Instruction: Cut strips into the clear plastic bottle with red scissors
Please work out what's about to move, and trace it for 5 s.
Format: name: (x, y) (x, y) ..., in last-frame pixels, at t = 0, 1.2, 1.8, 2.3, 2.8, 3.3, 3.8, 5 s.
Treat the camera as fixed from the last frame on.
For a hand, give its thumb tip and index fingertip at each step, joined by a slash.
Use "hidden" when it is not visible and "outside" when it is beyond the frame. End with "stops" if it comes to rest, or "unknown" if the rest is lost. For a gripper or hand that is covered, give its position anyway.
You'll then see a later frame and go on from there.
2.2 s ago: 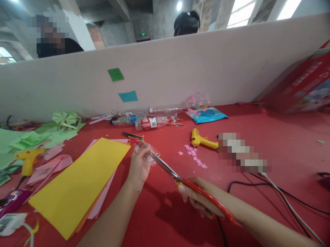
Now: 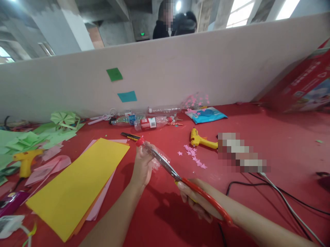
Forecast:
red-handled scissors: (183, 181) (184, 180) (185, 179) (184, 178) (184, 178) (190, 171) (192, 161) (197, 157)
clear plastic bottle top with red cap: (152, 154) (153, 155) (152, 154) (156, 157) (157, 157) (146, 147) (169, 161) (166, 163)
left hand: (157, 151)/(148, 144) (160, 155)/(151, 146) (159, 156)/(151, 145) (163, 157)/(155, 148) (164, 161)/(156, 148) (135, 140)/(141, 139) (165, 156)/(163, 150) (171, 160)/(164, 153)
right hand: (173, 182)/(185, 200) (173, 181)/(188, 200) (177, 179)/(187, 197) (175, 179)/(188, 196) (174, 180)/(186, 195) (179, 173)/(190, 186) (180, 169)/(191, 181) (181, 164)/(194, 174)

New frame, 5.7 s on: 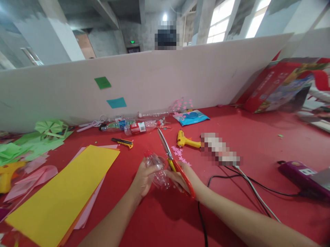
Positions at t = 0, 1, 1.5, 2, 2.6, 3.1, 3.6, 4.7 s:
red-handled scissors: (175, 164) (174, 178) (168, 182) stops
clear plastic bottle top with red cap: (158, 170) (127, 154) (129, 156) (131, 156) (130, 155) (136, 156) (137, 157) (140, 158)
left hand: (162, 165)/(157, 157) (130, 147)/(124, 148) (133, 147)/(126, 148) (133, 147)/(127, 148) (132, 147)/(126, 148) (138, 148)/(131, 148) (140, 151)/(132, 147) (147, 154)/(140, 149)
right hand: (161, 172)/(172, 175) (166, 187)/(182, 191) (159, 187)/(172, 198) (160, 189)/(173, 199) (157, 189)/(173, 197) (157, 185)/(173, 196) stops

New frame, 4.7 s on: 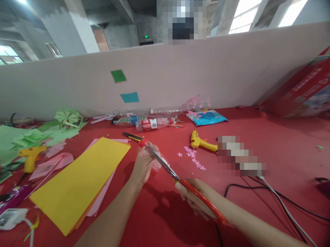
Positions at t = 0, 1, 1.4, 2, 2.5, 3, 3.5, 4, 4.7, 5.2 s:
red-handled scissors: (182, 183) (183, 181) (182, 181) (182, 180) (182, 180) (187, 174) (192, 164) (204, 159) (205, 161) (195, 168)
clear plastic bottle top with red cap: (153, 155) (153, 155) (154, 155) (156, 157) (157, 157) (146, 151) (167, 164) (178, 169) (179, 164) (174, 152)
left hand: (161, 152)/(152, 146) (160, 154)/(153, 147) (161, 155)/(154, 149) (163, 157)/(156, 151) (164, 157)/(156, 149) (150, 148)/(143, 144) (174, 165)/(166, 154) (162, 153)/(163, 150) (178, 161)/(181, 167) (176, 162)/(173, 161)
right hand: (171, 184)/(185, 198) (174, 183)/(187, 198) (171, 181)/(184, 197) (172, 182)/(185, 197) (171, 183)/(186, 196) (176, 178)/(188, 191) (180, 172)/(187, 179) (187, 164)/(193, 172) (186, 164)/(189, 170) (181, 173)/(188, 176)

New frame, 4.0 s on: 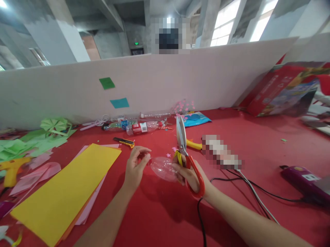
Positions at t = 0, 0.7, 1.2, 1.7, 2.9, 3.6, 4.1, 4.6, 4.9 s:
red-handled scissors: (187, 157) (187, 159) (179, 166) (173, 176) (172, 177) (173, 175) (173, 173) (172, 175) (172, 176)
clear plastic bottle top with red cap: (164, 168) (165, 164) (160, 153) (135, 139) (139, 141) (146, 144) (149, 147) (147, 144) (149, 147)
left hand: (150, 155)/(150, 151) (164, 161)/(167, 166) (162, 162)/(159, 161) (135, 146)/(131, 146) (140, 148)/(136, 147) (147, 151)/(143, 151) (151, 154)/(147, 156) (146, 150)/(145, 155) (149, 152)/(148, 157)
right hand: (172, 163)/(177, 170) (171, 163)/(175, 169) (167, 172)/(173, 174) (162, 183)/(178, 185) (161, 181)/(177, 186) (162, 178)/(176, 185) (162, 177)/(177, 183) (161, 178)/(176, 185) (160, 178)/(175, 187)

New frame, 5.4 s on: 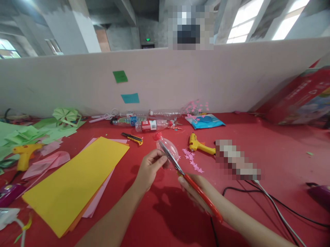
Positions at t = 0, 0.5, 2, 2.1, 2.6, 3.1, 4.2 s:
clear plastic bottle top with red cap: (167, 150) (166, 149) (149, 139) (149, 139) (150, 140) (148, 140) (155, 143)
left hand: (167, 156)/(166, 162) (167, 156)/(165, 161) (152, 146)/(147, 146) (152, 146)/(147, 145) (151, 146)/(146, 146) (148, 143)/(146, 148) (154, 147)/(152, 155)
right hand: (174, 176)/(185, 190) (173, 179)/(189, 188) (174, 185)/(189, 191) stops

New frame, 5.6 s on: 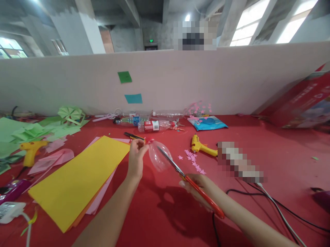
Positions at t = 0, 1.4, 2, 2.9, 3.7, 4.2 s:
red-handled scissors: (187, 179) (184, 185) stops
clear plastic bottle top with red cap: (159, 154) (149, 152) (151, 153) (153, 154) stops
left hand: (148, 144)/(145, 144) (146, 147)/(146, 139) (146, 147)/(146, 141) (149, 149)/(150, 143) stops
right hand: (176, 184)/(192, 189) (173, 189)/(189, 197) (172, 189)/(188, 197) (171, 188)/(187, 199) (170, 191)/(189, 197) (173, 189)/(189, 196)

